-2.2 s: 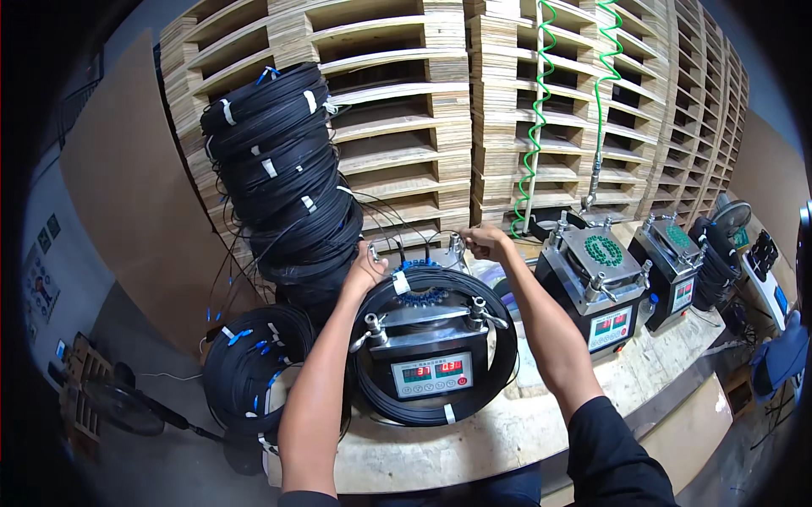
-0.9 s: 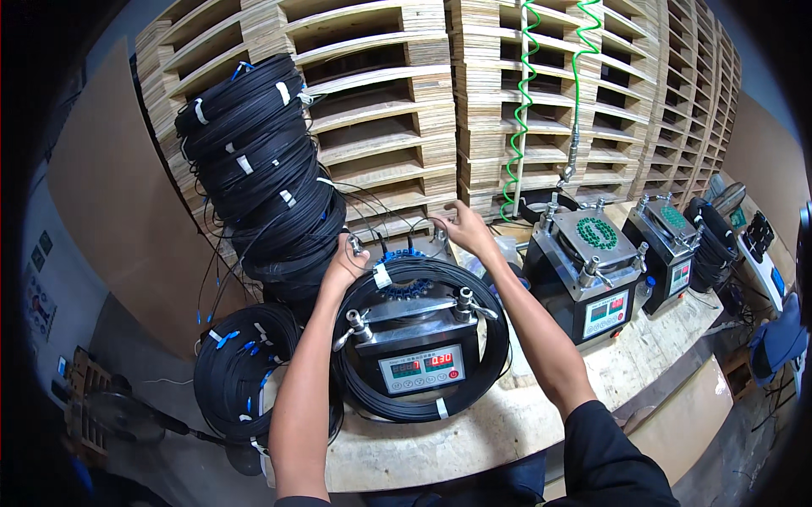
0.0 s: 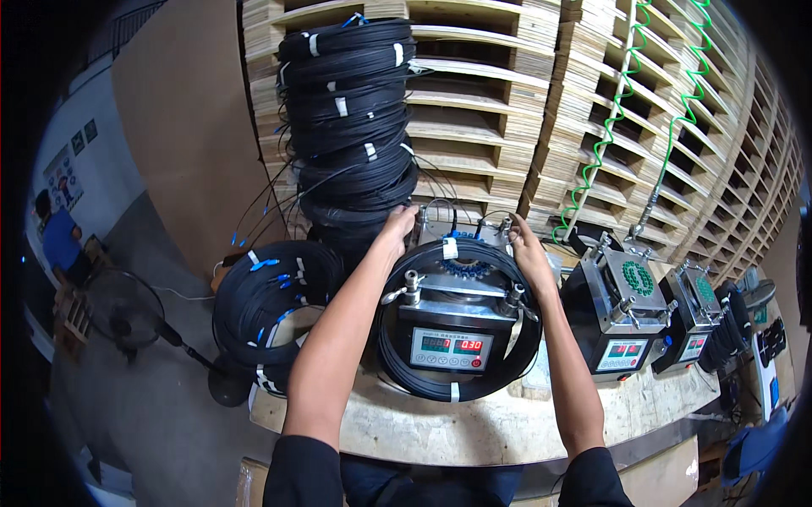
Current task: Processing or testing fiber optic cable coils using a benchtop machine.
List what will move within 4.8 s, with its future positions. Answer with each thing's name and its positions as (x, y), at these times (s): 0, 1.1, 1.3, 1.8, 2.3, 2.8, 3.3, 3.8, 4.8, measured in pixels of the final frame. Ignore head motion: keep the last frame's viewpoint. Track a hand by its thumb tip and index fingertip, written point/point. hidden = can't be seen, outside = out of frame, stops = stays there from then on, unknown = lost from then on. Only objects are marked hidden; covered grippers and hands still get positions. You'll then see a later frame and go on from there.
left hand: (412, 207)/(415, 209) (398, 190)/(409, 201) (401, 205)/(405, 208) (387, 309)/(373, 308) (393, 299)/(374, 305) (422, 319)/(408, 313) (427, 320)/(399, 251) stops
right hand: (508, 231)/(512, 213) (517, 237)/(507, 230) (522, 234)/(513, 227) (517, 237)/(509, 235) (518, 237)/(507, 236) (525, 235)/(522, 229) (527, 305)/(533, 313) (523, 311)/(528, 311) (519, 310)/(528, 313)

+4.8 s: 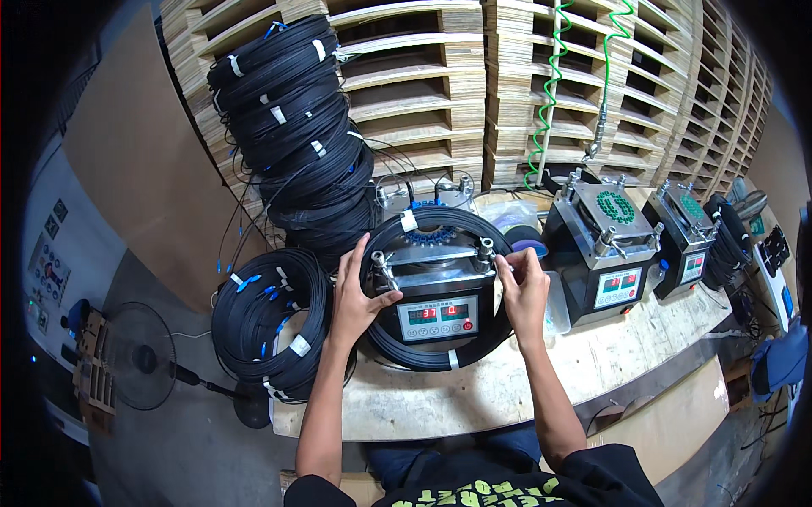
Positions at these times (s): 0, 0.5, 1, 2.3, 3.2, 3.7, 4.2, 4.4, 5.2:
black fiber optic cable coil: (438, 288) (438, 288) (438, 288) (439, 287) (439, 288) (438, 288) (447, 316) (452, 400) (452, 413)
left hand: (407, 297)/(365, 235) (411, 292)/(369, 234) (412, 285)/(369, 238) (417, 209)/(413, 202) (341, 241)/(353, 227) (376, 279)/(369, 250) (359, 303)/(357, 276) (382, 385)/(380, 363) (396, 428)/(393, 384)
right hand: (499, 264)/(508, 265) (474, 284)/(477, 272) (430, 175)/(427, 168) (480, 188)/(486, 196) (507, 214)/(489, 212) (497, 263)/(494, 234) (530, 284)/(524, 254) (520, 367)/(513, 344) (512, 391)/(509, 356)

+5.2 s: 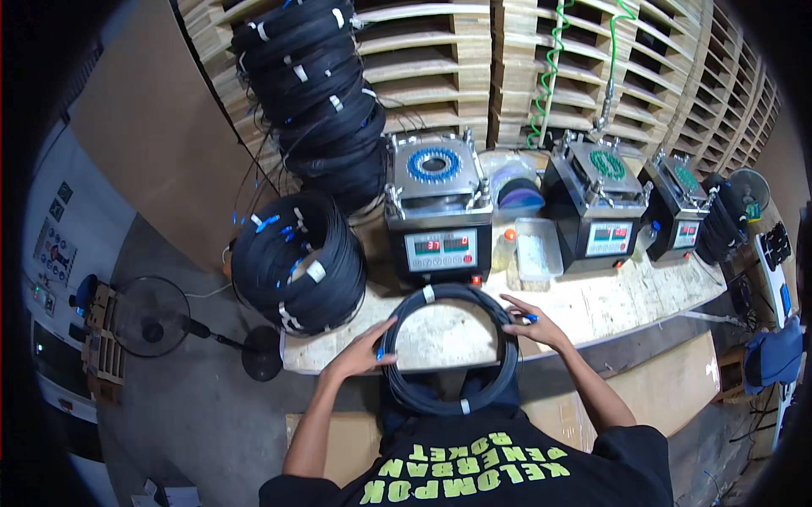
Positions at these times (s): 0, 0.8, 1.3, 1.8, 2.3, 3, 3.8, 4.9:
square metal fixture plate with blue ring: (434, 165) (431, 167) (408, 137) (383, 132) (387, 132) (379, 134) stops
metal air gun on green hose: (603, 119) (603, 119) (603, 119) (603, 119) (603, 119) (590, 105) (583, 112) (479, 154)
left hand: (396, 362)/(395, 319) (393, 175)/(395, 168) (389, 169)/(387, 169) (378, 168)/(365, 188) (377, 164)/(379, 168) (368, 176)/(349, 150) (372, 176)/(356, 153) (380, 175)/(355, 138)
right hand: (506, 329)/(503, 296) (458, 150)/(467, 164) (429, 100)/(430, 114) (414, 103)/(416, 113) (443, 152)/(446, 150) (584, 103)/(580, 102) (569, 114)/(572, 107) (468, 156)/(471, 144)

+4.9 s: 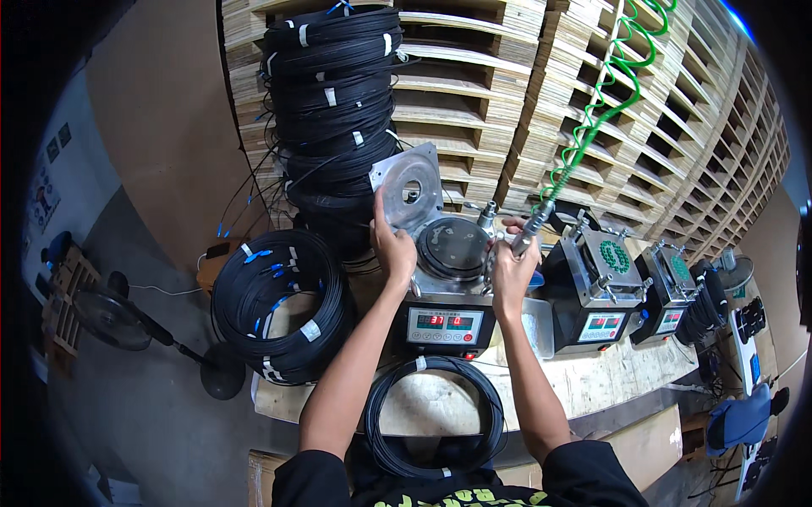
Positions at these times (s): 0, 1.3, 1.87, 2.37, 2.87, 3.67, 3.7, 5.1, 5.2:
metal air gun on green hose: (518, 246) (554, 257) (541, 264) (570, 281) (551, 280) (509, 246) (508, 245) (568, 275) (573, 274)
left hand: (397, 233)/(381, 187) (456, 254)/(466, 239) (450, 271)/(456, 244) (452, 266)/(469, 258) (459, 271)/(464, 263) (430, 231)/(433, 208) (429, 231)/(433, 209) (451, 267)/(459, 257) (454, 263)/(459, 256)
right hand: (498, 238)/(503, 226) (542, 246)/(546, 231) (511, 255)/(525, 232) (547, 272)/(552, 250) (527, 273)/(530, 250) (487, 242)/(497, 222) (486, 244)/(495, 222) (554, 265)/(559, 247) (559, 263)/(563, 245)

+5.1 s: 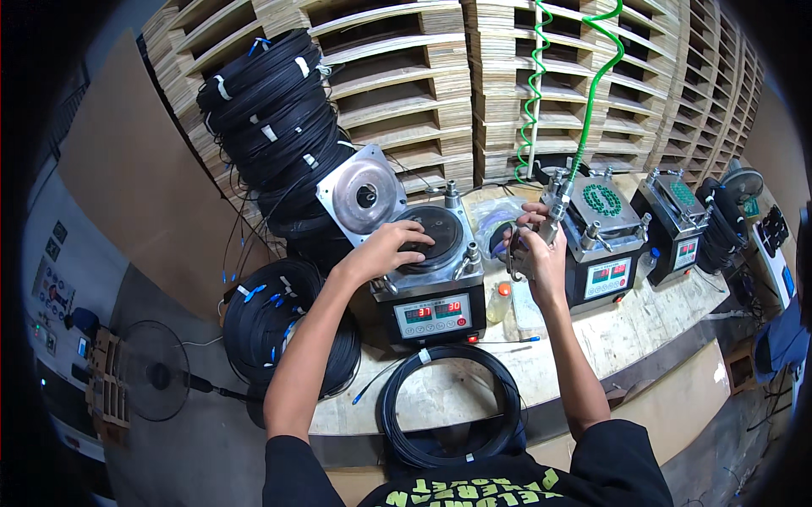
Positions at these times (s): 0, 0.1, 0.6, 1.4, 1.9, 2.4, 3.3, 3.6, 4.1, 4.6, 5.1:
metal air gun on green hose: (539, 237) (545, 234) (592, 142) (578, 142) stops
small bottle with orange cap: (500, 302) (500, 302) (500, 302) (500, 302) (510, 280) (459, 226) (451, 222) (427, 225) (508, 285) (507, 297) (501, 299)
left hand: (423, 257)/(431, 245) (425, 253)/(430, 244) (366, 218)/(358, 209) (368, 228)/(345, 208) (375, 234)/(348, 207) (379, 236)/(348, 206) (384, 236)/(347, 209) (383, 235)/(349, 206) (372, 235)/(342, 208) (371, 235)/(340, 207) (373, 232)/(347, 215)
right hand: (524, 229)/(528, 208) (530, 226)/(532, 204) (576, 139)/(589, 144) (560, 243)/(553, 228) (504, 289)/(516, 267) (476, 237)/(459, 206) (477, 225)/(454, 201) (447, 236)/(434, 208) (502, 293)/(516, 266) (500, 311)/(511, 283) (501, 292)/(511, 256)

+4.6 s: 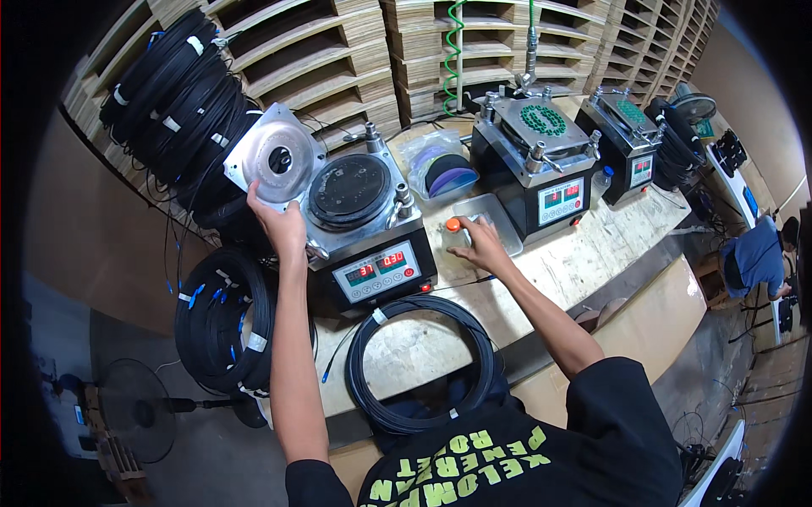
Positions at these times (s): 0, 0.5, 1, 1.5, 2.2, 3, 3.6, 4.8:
square metal fixture plate with blue ring: (277, 158) (274, 159) (277, 165) (330, 137) (341, 178) stops
left hand: (294, 203)/(256, 182) (294, 199)/(264, 189) (292, 203)/(293, 203) (314, 186)/(292, 150) (304, 193)/(294, 180) (310, 196)/(299, 186) (308, 201)/(299, 190) (345, 344)/(348, 339)
right hand: (451, 253)/(456, 221) (446, 232)/(450, 193) (240, 124)/(259, 126) (367, 98)/(374, 81) (377, 158)/(382, 142) (383, 162)/(387, 152) (381, 166)/(386, 154) (472, 304)/(467, 308)

